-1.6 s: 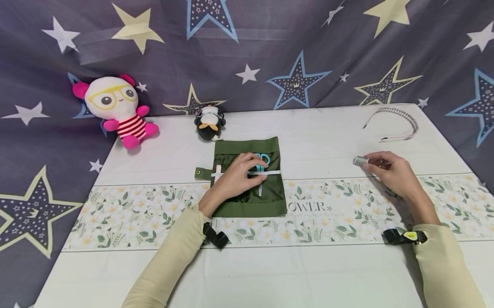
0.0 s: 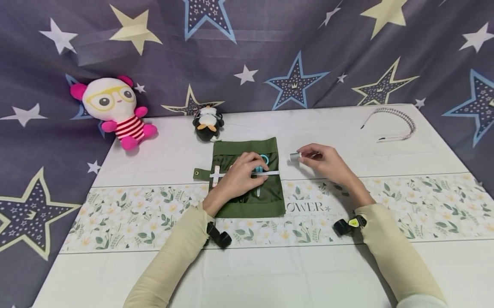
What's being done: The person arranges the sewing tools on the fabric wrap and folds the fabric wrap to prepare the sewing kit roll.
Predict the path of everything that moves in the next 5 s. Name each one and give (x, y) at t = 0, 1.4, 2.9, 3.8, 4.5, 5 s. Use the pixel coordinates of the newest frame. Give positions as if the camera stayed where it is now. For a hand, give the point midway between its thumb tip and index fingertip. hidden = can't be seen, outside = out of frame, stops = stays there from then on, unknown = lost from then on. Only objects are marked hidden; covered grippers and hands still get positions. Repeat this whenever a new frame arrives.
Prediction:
gray thread spool: (295, 157) (273, 165) stops
right hand: (294, 156) (270, 161) stops

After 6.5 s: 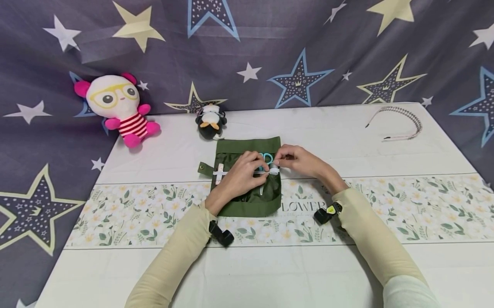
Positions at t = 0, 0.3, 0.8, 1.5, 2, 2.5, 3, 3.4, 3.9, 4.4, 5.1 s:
left hand: (262, 173) (262, 173) (262, 175) (263, 175) (263, 174) (261, 174) (237, 183) (213, 195) (202, 212) (204, 216) (204, 216)
right hand: (270, 164) (269, 166) (271, 167) (271, 168) (270, 164) (270, 157) (276, 143) (276, 140) (273, 138) stops

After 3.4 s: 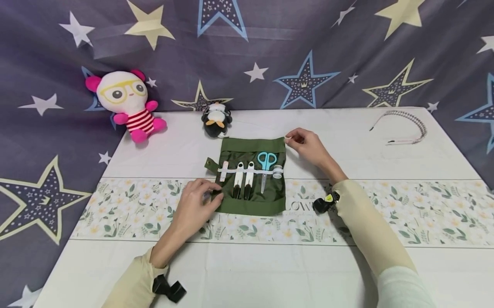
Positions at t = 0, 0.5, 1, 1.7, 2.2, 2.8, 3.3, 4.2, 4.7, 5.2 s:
gray thread spool: (278, 172) (278, 172) (278, 172) (278, 172) (281, 176) (286, 185) (281, 186) (276, 188) stops
green fabric wrap with sewing tools: (252, 175) (251, 176) (251, 176) (250, 176) (254, 177) (265, 174) (273, 167) stops
left hand: (218, 192) (206, 208) (208, 213) (208, 212) (207, 206) (212, 171) (226, 144) (229, 146) (230, 147) (240, 160)
right hand: (281, 140) (277, 138) (275, 139) (275, 138) (284, 142) (308, 162) (313, 182) (308, 194) stops

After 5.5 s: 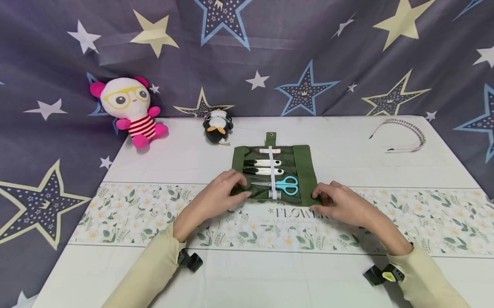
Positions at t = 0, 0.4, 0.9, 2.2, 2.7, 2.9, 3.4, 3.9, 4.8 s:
left hand: (244, 189) (234, 202) (233, 202) (231, 179) (231, 175) (232, 175) (238, 184) (235, 184) (231, 183)
right hand: (307, 203) (307, 203) (308, 202) (306, 176) (305, 174) (306, 174) (305, 173) (302, 182) (306, 182)

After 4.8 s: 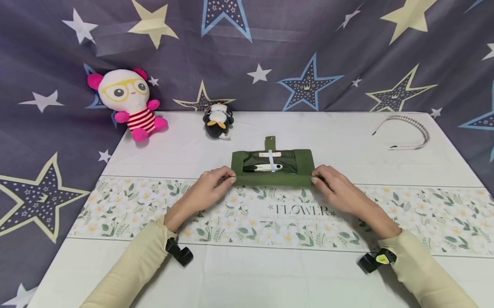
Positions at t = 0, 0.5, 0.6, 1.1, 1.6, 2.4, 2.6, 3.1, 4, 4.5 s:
left hand: (231, 179) (231, 168) (231, 166) (232, 159) (233, 160) (231, 157) stops
right hand: (307, 179) (307, 173) (307, 172) (304, 163) (303, 162) (304, 162) (305, 163) (298, 156) (268, 140) (268, 138)

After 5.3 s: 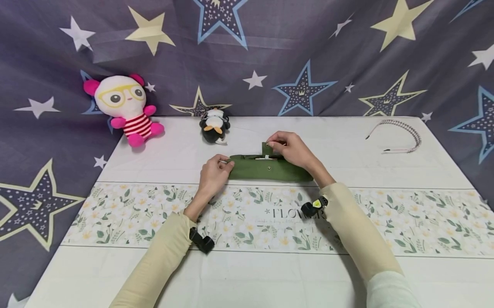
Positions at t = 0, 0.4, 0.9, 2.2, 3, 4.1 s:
right hand: (263, 144) (264, 146) (264, 150) (264, 165) (265, 164) (263, 177)

